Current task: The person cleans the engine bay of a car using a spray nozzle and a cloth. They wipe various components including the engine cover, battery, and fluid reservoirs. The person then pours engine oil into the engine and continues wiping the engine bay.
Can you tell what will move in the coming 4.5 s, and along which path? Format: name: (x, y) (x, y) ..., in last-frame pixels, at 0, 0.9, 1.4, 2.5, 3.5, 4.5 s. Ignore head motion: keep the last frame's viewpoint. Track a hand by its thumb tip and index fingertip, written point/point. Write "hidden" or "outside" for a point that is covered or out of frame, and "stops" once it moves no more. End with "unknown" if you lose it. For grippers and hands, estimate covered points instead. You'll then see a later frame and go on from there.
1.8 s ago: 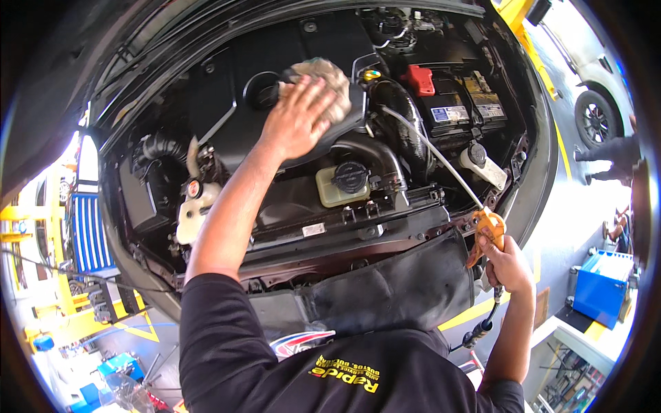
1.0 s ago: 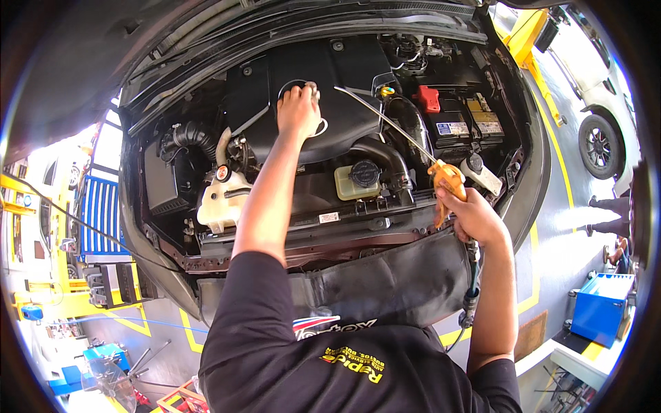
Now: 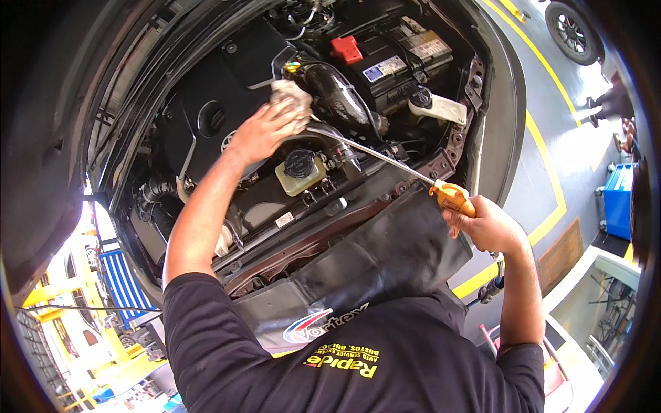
dirty beige and green cloth: (292, 98) (357, 100) (384, 159) (441, 96) (468, 70) (417, 32)
orange spray gun with long metal nozzle: (451, 196) (512, 230) (518, 286) (535, 257) (559, 214) (537, 135)
left hand: (283, 138)/(294, 126) (352, 111)/(359, 92) (386, 193)/(398, 176) (450, 120)/(438, 108) (476, 80)/(469, 71) (429, 49)/(420, 26)
right hand: (443, 215)/(451, 224) (501, 241)/(499, 252) (508, 293)/(503, 300) (527, 263)/(522, 277) (552, 218)/(548, 226) (534, 140)/(534, 157)

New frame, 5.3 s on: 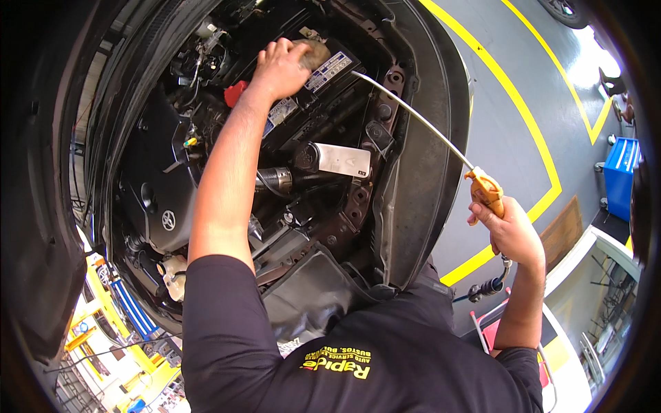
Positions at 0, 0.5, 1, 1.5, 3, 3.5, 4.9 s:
dirty beige and green cloth: (311, 54) (270, 95) (274, 116) (258, 63) (275, 27) (240, 67) (126, 138)
orange spray gun with long metal nozzle: (486, 189) (472, 208) (477, 195) (479, 165) (506, 130) (475, 115) (288, 82)
left hand: (302, 68)/(302, 49) (271, 118)/(263, 86) (272, 135)/(275, 121) (250, 70)/(245, 69) (275, 36)/(275, 28) (231, 79)/(238, 73) (132, 139)/(136, 146)
right hand: (473, 205)/(477, 218) (458, 228)/(467, 232) (463, 215)/(469, 220) (460, 189)/(464, 199) (488, 142)/(494, 150) (464, 137)/(474, 147) (286, 108)/(332, 113)

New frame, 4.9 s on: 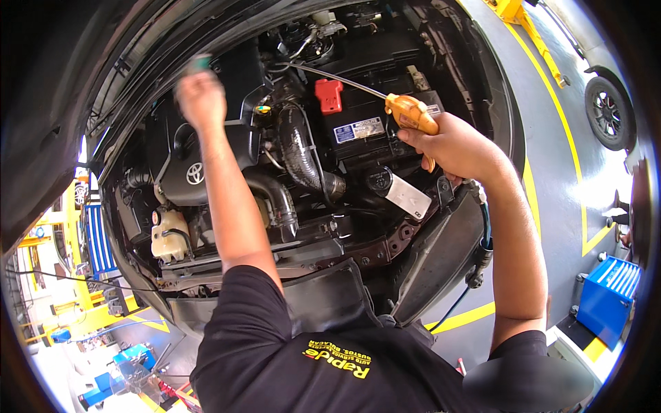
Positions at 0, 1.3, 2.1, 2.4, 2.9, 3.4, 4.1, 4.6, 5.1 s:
dirty beige and green cloth: (199, 67) (243, 98) (243, 98) (269, 90) (290, 120) (338, 176) (387, 144) (398, 167) (390, 143)
orange spray gun with long metal nozzle: (410, 113) (449, 154) (464, 187) (500, 212) (477, 274) (493, 297) (505, 328) (487, 326) (493, 346)
left hand: (205, 72)/(203, 81) (249, 114)/(252, 105) (269, 108)/(273, 99) (271, 94)/(269, 85) (312, 142)/(310, 136) (346, 196)/(347, 189) (402, 163)/(401, 151) (396, 174)/(394, 159) (382, 147)/(383, 139)
right hand: (401, 133)/(428, 157) (434, 172)/(451, 184) (450, 209)/(465, 222) (482, 229)/(490, 223) (463, 292)/(472, 294) (479, 309)/(483, 308) (487, 344)/(489, 349) (472, 337)/(475, 340) (477, 353)/(477, 357)

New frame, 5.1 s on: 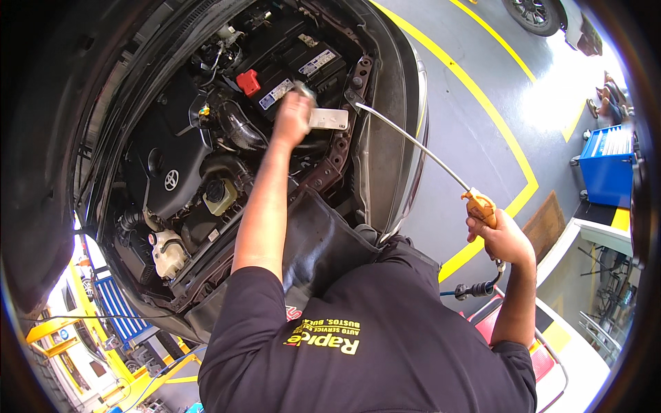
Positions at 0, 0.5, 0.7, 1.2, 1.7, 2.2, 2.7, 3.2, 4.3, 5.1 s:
dirty beige and green cloth: (303, 92) (354, 64) (359, 63) (330, 25) (300, 5) (203, 17) (221, 5) outside (233, 13) (196, 32)
orange spray gun with long metal nozzle: (480, 208) (493, 184) (489, 166) (494, 105) (441, 47) outside outside outside outside outside
left hand: (297, 97)/(297, 92) (366, 75)/(357, 67) (367, 77)/(363, 74) (356, 34)/(350, 25) (303, 9)/(301, 8) (229, 4)/(223, 4) (225, 7)/(220, 3) (231, 3)/outside (232, 21)/(224, 12) (199, 35)/(195, 30)
right hand: (466, 220)/(472, 229) (480, 192)/(485, 205) (478, 178)/(482, 185) (482, 116)/(485, 119) (429, 56)/(440, 71) (360, 0)/(377, 16) (367, 0)/(383, 15) (383, 3)/(400, 19) (366, 8)/(384, 23) (316, 6)/(338, 15)

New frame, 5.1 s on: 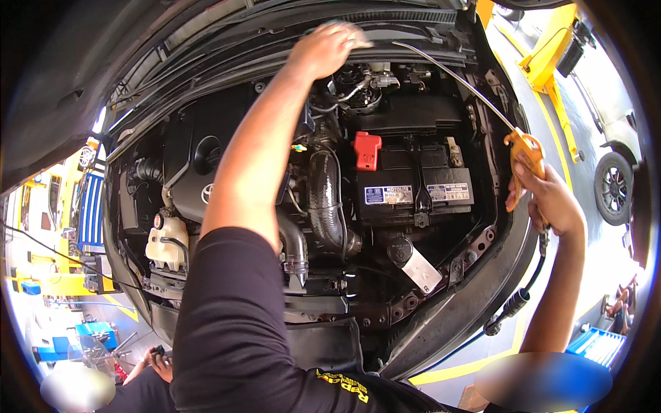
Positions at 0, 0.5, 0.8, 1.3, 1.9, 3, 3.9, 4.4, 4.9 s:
dirty beige and green cloth: (350, 36) (349, 49) (226, 73) (161, 91) (141, 122) (170, 93) (194, 73) (156, 98) (141, 272)
orange spray gun with long metal nozzle: (526, 154) (519, 159) (555, 206) (445, 200) (336, 181) (237, 131) (300, 115) (387, 154) (392, 312)
left hand: (352, 44)/(349, 33) (354, 59)/(349, 37) (241, 80)/(227, 69) (161, 98)/(163, 90) (142, 128)/(147, 124) (167, 99)/(175, 92) (198, 91)/(188, 78) (155, 108)/(156, 104) (139, 285)/(139, 270)
right hand: (514, 161)/(518, 186) (509, 170)/(512, 189) (543, 215)/(545, 219) (430, 210)/(437, 224) (322, 199)/(350, 194) (222, 147)/(261, 159) (278, 141)/(322, 141) (376, 180)/(397, 171) (381, 330)/(398, 306)

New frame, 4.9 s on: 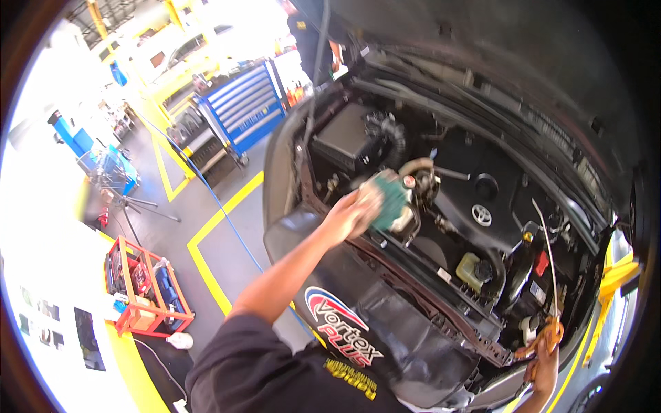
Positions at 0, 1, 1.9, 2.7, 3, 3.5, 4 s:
dirty beige and green cloth: (383, 201) (346, 183) (413, 97) (383, 78) (374, 77) (421, 95) (361, 88)
orange spray gun with long metal nozzle: (550, 335) (524, 336) (495, 202) (489, 184) (494, 190) (492, 190) (500, 239)
left hand: (368, 207)/(376, 197) (335, 182)/(344, 163) (415, 105)/(417, 96) (397, 78)/(390, 75) (386, 85)/(381, 81) (422, 100)/(423, 95) (366, 94)/(360, 91)
right hand: (548, 339)/(545, 337) (519, 332)/(510, 338) (487, 199)/(487, 216) (480, 183)/(479, 200) (485, 189)/(488, 205) (483, 188)/(486, 204) (489, 237)/(490, 248)

